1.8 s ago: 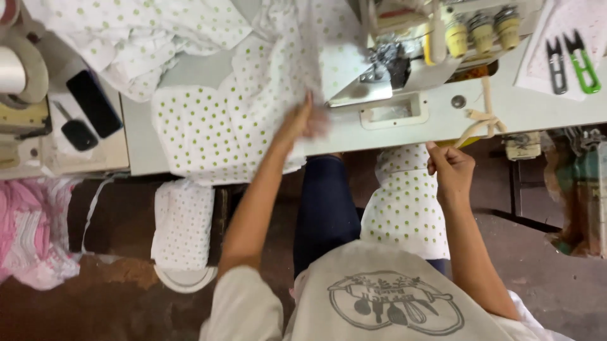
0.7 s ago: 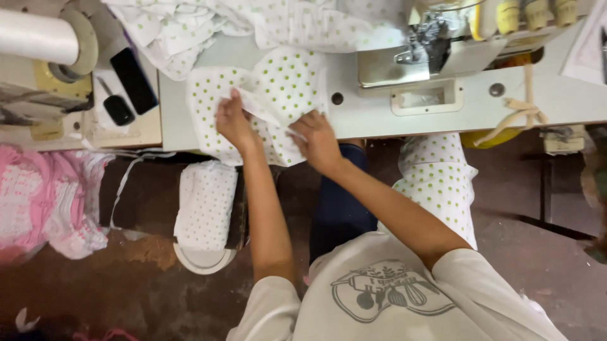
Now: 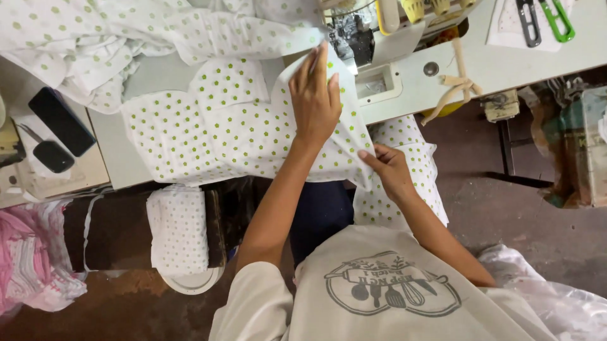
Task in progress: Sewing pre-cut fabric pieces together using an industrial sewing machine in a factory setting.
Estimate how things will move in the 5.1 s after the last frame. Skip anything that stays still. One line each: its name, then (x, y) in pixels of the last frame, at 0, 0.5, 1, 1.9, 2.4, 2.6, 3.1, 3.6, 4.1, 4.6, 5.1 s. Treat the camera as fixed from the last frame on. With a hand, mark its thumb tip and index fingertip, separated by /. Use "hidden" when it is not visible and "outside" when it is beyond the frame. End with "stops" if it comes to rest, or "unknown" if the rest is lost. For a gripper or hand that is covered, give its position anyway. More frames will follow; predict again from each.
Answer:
white green-dotted fabric piece: (280, 133) (268, 127) (268, 127) (268, 127) (268, 127) (349, 78) (303, 127) (302, 171) (307, 115) (333, 111) (315, 86)
white green-dotted fabric piece: (403, 185) (403, 185) (398, 185) (447, 143) (324, 154) (312, 139) (313, 129) (299, 181) (312, 114) (339, 109) (319, 83)
left hand: (336, 74)/(328, 47) (360, 182)/(360, 185) (353, 207)/(355, 203) (391, 140)/(396, 139) (332, 61)/(327, 65) (333, 43)/(327, 40) (286, 98)/(288, 95) (218, 165)/(230, 162) (324, 41)/(327, 41) (358, 65)/(354, 44) (304, 80)/(283, 59)
right hand: (360, 152)/(361, 160) (420, 166)/(413, 162) (417, 192)/(414, 186) (484, 168)/(485, 164) (381, 166)/(377, 165) (367, 120)/(371, 118) (374, 156)/(373, 149) (384, 195)/(395, 189) (370, 123)/(380, 105) (381, 88)/(378, 88) (351, 87)/(353, 99)

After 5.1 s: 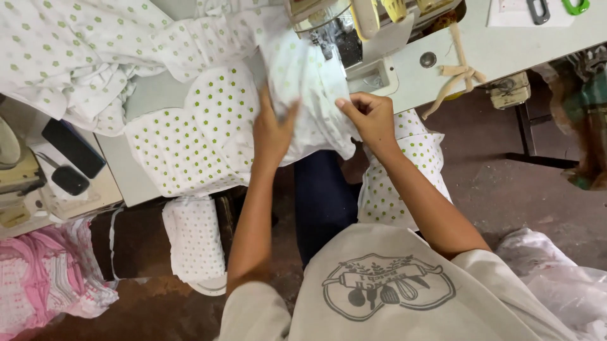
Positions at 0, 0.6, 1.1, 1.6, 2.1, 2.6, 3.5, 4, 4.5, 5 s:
white green-dotted fabric piece: (303, 104) (252, 93) (229, 76) (219, 50) (214, 63) (214, 63) hidden hidden hidden hidden
white green-dotted fabric piece: (305, 104) (252, 92) (230, 75) (223, 47) (213, 49) stops
white green-dotted fabric piece: (194, 137) (194, 137) (194, 137) (194, 137) (195, 157) (176, 179) (272, 149) (296, 156) stops
white green-dotted fabric piece: (398, 185) (398, 185) (398, 185) (398, 185) (398, 185) (398, 185) (398, 185) (401, 186) (402, 190) (451, 173)
left hand: (291, 100)/(268, 81) (311, 56)/(290, 28) (261, 12)/outside (211, 53)/(206, 54) (248, 92)/(241, 97) (155, 140)/(164, 144) (328, 96)/(310, 74) (360, 219)/(363, 219) (396, 163)/(390, 167) (340, 179)/(343, 175)
right hand: (339, 103)/(343, 114) (341, 102)/(343, 108) (345, 78)/(364, 107) (377, 135)/(390, 160) (295, 159)/(309, 162) (235, 177)/(238, 179) (373, 156)/(374, 158) (421, 184)/(416, 180) (430, 199)/(430, 192) (450, 232)/(436, 229)

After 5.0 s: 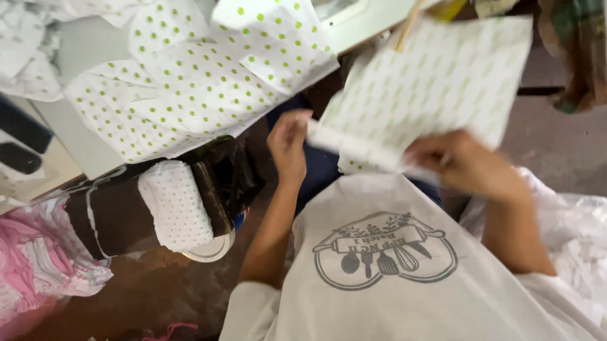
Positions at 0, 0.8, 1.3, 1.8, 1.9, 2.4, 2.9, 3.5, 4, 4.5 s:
white green-dotted fabric piece: (228, 66) (223, 86) (191, 174) (120, 246) outside (228, 51) (236, 21) (156, 5) outside outside
white green-dotted fabric piece: (422, 95) (258, 69) (176, 216) (131, 248) (23, 296) (226, 49) (238, 17) (148, 1) outside outside
left hand: (302, 117)/(307, 114) outside (112, 125)/(102, 122) (138, 157)/(146, 150) (59, 155)/(60, 158) outside outside (181, 35)/outside outside outside
right hand: (424, 162)/(409, 162) (312, 62)/(313, 53) (338, 130)/(340, 122) (347, 165)/(356, 159) (341, 177)/(359, 168) (304, 43)/(309, 24) (315, 34)/(317, 39) (298, 52)/(303, 63) (289, 8)/(296, 25) (301, 7)/(323, 45)

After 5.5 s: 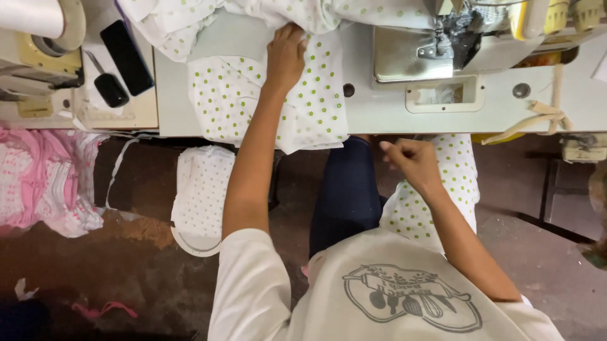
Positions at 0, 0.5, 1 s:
left hand: (301, 43)/(305, 32) (325, 27)/(310, 17) (313, 21)/(309, 18)
right hand: (384, 145)/(392, 167) (349, 131)/(362, 148) (335, 108)/(334, 100)

